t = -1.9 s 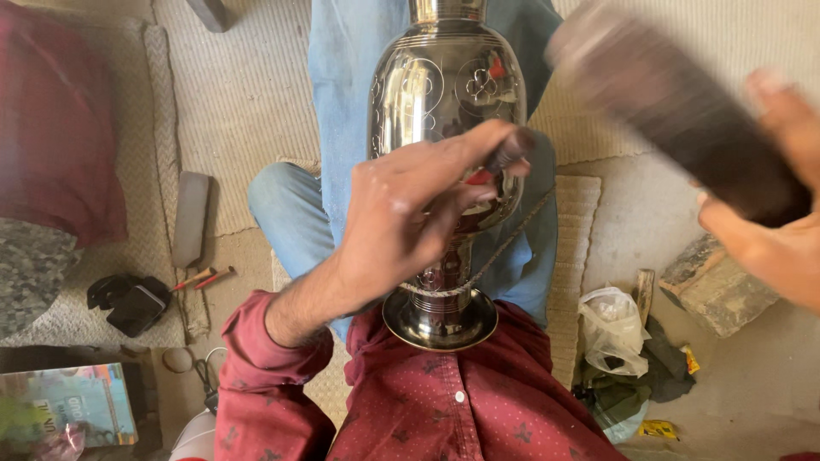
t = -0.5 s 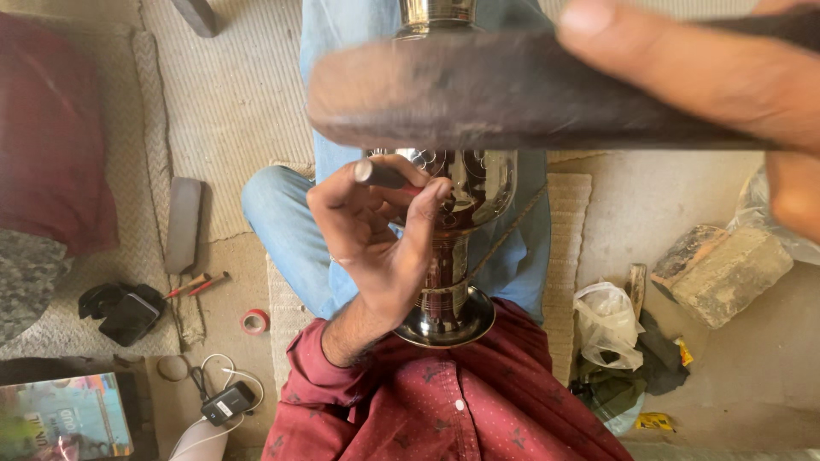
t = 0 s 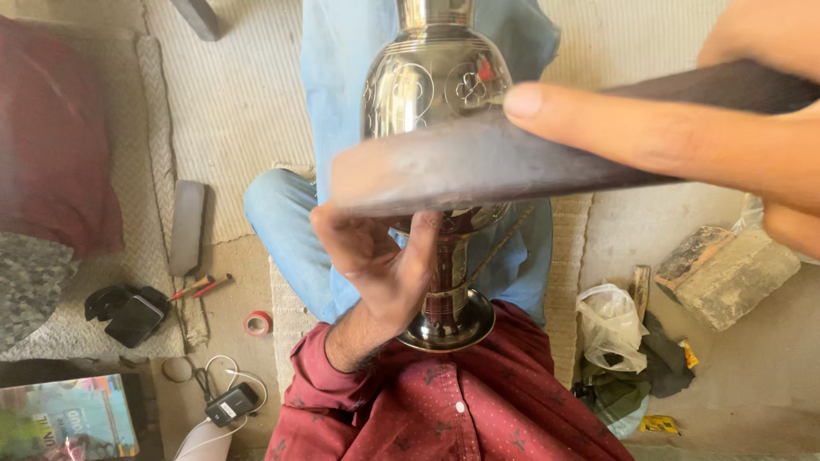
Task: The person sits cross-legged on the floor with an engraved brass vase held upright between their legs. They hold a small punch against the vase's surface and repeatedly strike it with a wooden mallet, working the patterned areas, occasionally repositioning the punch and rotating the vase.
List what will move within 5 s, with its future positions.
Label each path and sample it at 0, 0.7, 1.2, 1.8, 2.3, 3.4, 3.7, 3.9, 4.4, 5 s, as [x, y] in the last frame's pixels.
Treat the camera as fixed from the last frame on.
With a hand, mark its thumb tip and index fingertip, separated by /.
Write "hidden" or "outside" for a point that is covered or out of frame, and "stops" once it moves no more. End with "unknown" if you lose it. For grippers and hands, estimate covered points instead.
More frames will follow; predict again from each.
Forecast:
dark wooden mallet stick: [577, 141] [647, 114] [706, 108] [677, 155] [634, 147] [619, 146] [655, 144] [759, 205] [734, 244] [668, 295]
small metal punch with red band: [424, 170] [471, 152] [495, 169] [520, 181] [437, 155] [465, 182] [493, 174] [497, 189] [534, 219] [539, 248]
left hand: [427, 201]/[360, 189] [466, 185]/[463, 117] [482, 201]/[502, 134] [493, 212]/[539, 152] [456, 186]/[430, 121] [470, 191]/[476, 138] [481, 199]/[498, 142] [479, 210]/[509, 161] [468, 224]/[554, 196] [494, 253]/[584, 246]
right hand: [679, 138]/[631, 57] [730, 164]/[704, 62] [685, 200]/[704, 191] [652, 236]/[665, 198] [662, 200]/[706, 143] [709, 204]/[697, 122] [702, 218]/[714, 159] [683, 220]/[705, 226] [660, 250]/[685, 240] [596, 273]/[644, 273]

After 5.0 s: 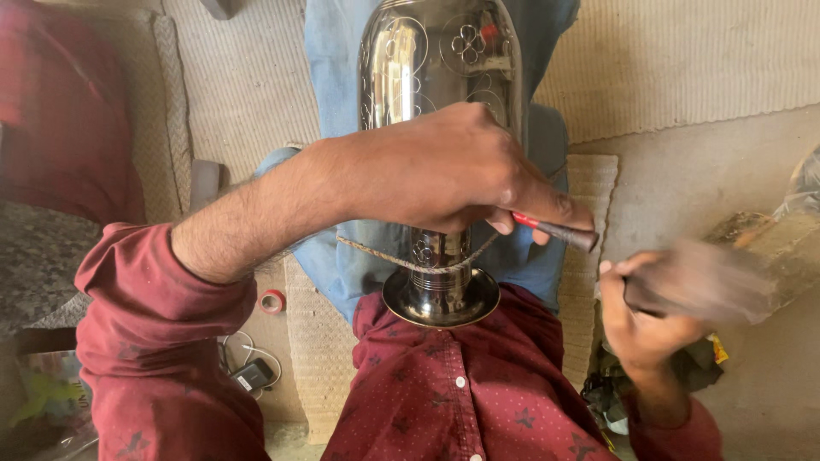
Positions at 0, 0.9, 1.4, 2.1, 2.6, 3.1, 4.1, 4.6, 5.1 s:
dark wooden mallet stick: [694, 284] [716, 299] [699, 232] [747, 304] [739, 332] [754, 268] [772, 128] [650, 109] [600, 136]
small metal punch with red band: [551, 229] [563, 224] [543, 163] [541, 182] [546, 236] [560, 212] [529, 154] [460, 166] [411, 182]
left hand: [503, 234]/[599, 227] [511, 232]/[616, 230] [512, 199]/[574, 147] [508, 213]/[567, 169] [508, 237]/[588, 238] [509, 228]/[609, 212] [502, 183]/[536, 117] [471, 170]/[474, 122] [441, 184]/[420, 165]
right hand: [617, 261]/[668, 260] [625, 260]/[700, 262] [618, 257]/[732, 241] [678, 256]/[807, 266] [656, 261]/[752, 289] [652, 264]/[778, 283] [738, 195]/[770, 140] [798, 137]/[811, 130] unknown

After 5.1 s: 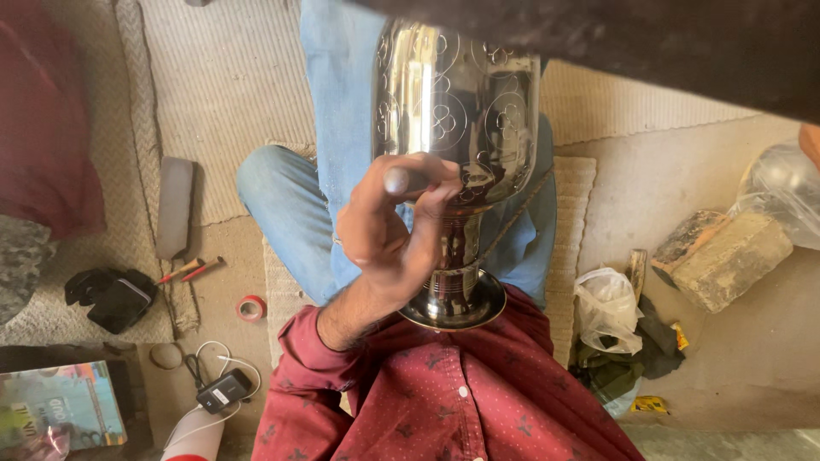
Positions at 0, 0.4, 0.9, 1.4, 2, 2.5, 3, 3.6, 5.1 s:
dark wooden mallet stick: [598, 137] [531, 194] [519, 228] [630, 119] [551, 193] [555, 201] stops
small metal punch with red band: [407, 182] [359, 197] [319, 209] [292, 217] hidden hidden hidden [350, 250] [339, 268]
left hand: [437, 184]/[418, 165] [437, 231]/[402, 192] [431, 194]/[355, 175] [303, 211]/[285, 194] [337, 219]/[356, 208] [318, 215]/[336, 197] [315, 228]/[329, 218] [346, 246]/[350, 236] [358, 250]/[356, 248]

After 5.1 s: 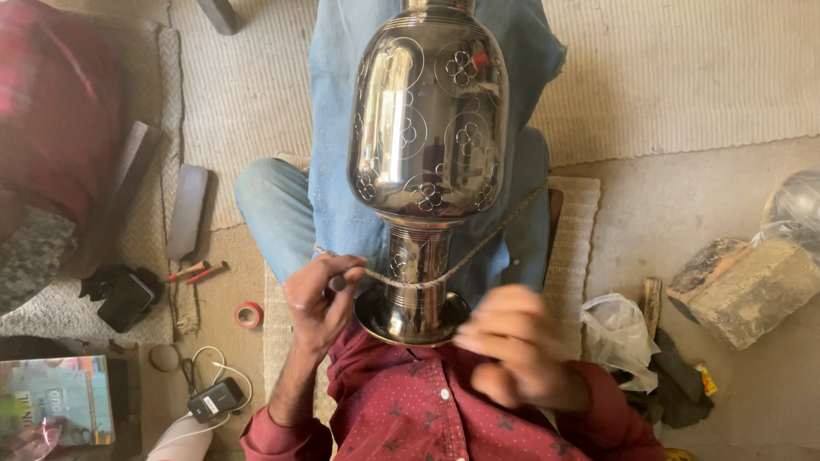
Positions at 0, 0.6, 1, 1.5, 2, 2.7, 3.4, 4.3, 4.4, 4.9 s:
dark wooden mallet stick: [553, 220] [553, 220] [553, 220] [553, 220] [558, 250] [698, 296] [711, 322] [685, 279] [641, 270] [613, 263]
small metal punch with red band: [338, 280] [348, 294] [354, 291] [328, 221] [453, 157] [523, 174] [536, 183] [547, 200] [548, 204] [539, 223]
left hand: [358, 264]/[356, 262] [381, 274]/[376, 273] [379, 276]/[370, 260] [344, 223]/[335, 205] [462, 179]/[470, 130] [491, 191]/[545, 156] [494, 186]/[555, 171] [508, 214]/[570, 184] [509, 215]/[583, 190] [499, 224]/[581, 220]
right hand: [473, 381]/[471, 342] [412, 353]/[411, 341] [428, 352]/[425, 343] [554, 252]/[561, 236] [551, 257]/[563, 233] [575, 291]/[632, 248] [609, 284]/[726, 279] [571, 265]/[664, 250] [563, 265]/[666, 251] [552, 259]/[649, 264]

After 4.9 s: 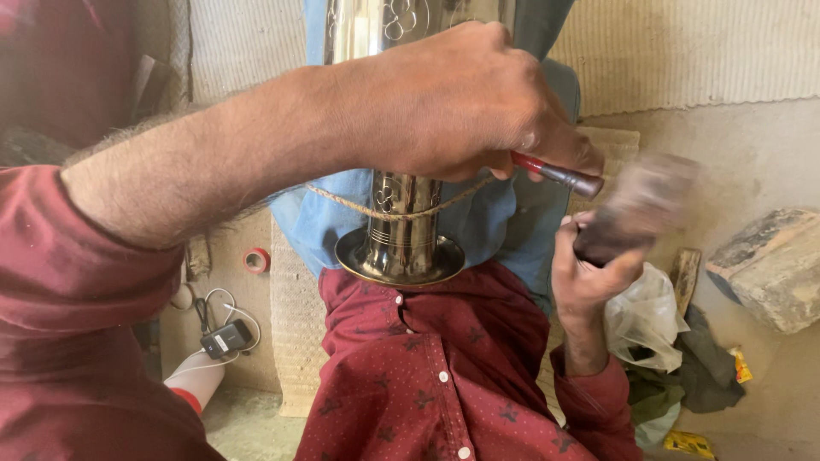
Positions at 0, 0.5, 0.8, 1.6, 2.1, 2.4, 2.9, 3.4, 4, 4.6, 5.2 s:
dark wooden mallet stick: [634, 211] [665, 242] [666, 258] [647, 263] [680, 306] [702, 291] [656, 189] [677, 297] [699, 212] [638, 146] [665, 117]
small metal punch with red band: [557, 173] [550, 189] [546, 196] [539, 205] [542, 197] [548, 194] [569, 149] [546, 192] [554, 167] [441, 149] [448, 155]
left hand: [512, 174]/[606, 169] [514, 179]/[593, 190] [524, 179]/[552, 195] [518, 183]/[533, 193] [510, 195]/[583, 202] [520, 190]/[599, 191] [525, 163]/[617, 129] [506, 189]/[593, 194] [481, 159]/[585, 136] [443, 135]/[432, 107] [421, 146]/[428, 128]
right hand: [577, 227]/[689, 237] [571, 221]/[655, 234] [558, 219]/[652, 235] [553, 213]/[604, 219] [580, 216]/[627, 228] [590, 221]/[677, 237] [546, 233]/[606, 211] [576, 254]/[637, 247] [581, 231]/[683, 221] [609, 204]/[696, 175] [681, 214]/[701, 138]

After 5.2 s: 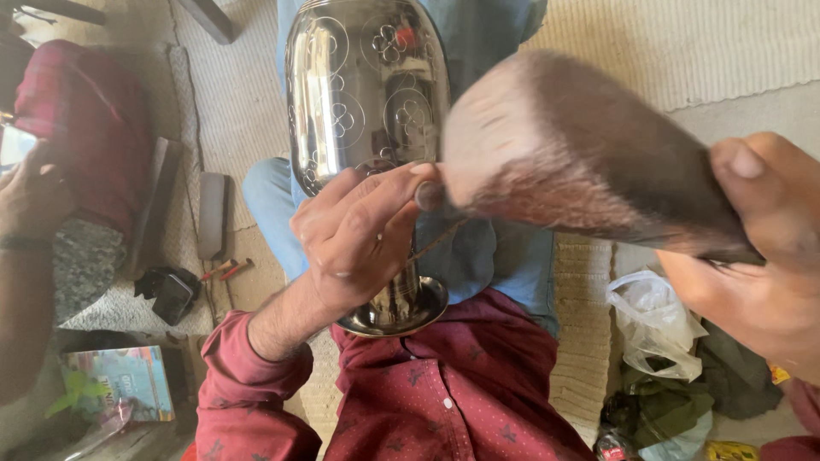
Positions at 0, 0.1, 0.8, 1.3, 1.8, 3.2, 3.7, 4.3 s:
dark wooden mallet stick: [596, 160] [569, 193] [583, 190] [511, 151] [518, 150] [670, 196] [654, 229] [572, 241]
small metal punch with red band: [429, 196] [423, 197] [384, 202] [357, 206] hidden [510, 191] [511, 217] [506, 213]
left hand: [406, 188]/[404, 177] [408, 189]/[418, 173] [432, 193]/[435, 164] [392, 194]/[376, 181] [396, 194]/[381, 180] [467, 215]/[527, 171] [470, 222]/[540, 201] [476, 224]/[540, 200]
right hand: [670, 222]/[659, 159] [670, 230]/[671, 158] [616, 232]/[646, 181] [647, 153]/[574, 127] [671, 176]/[583, 128] [582, 250]/[617, 213] [561, 263]/[635, 228] [537, 277]/[587, 236]

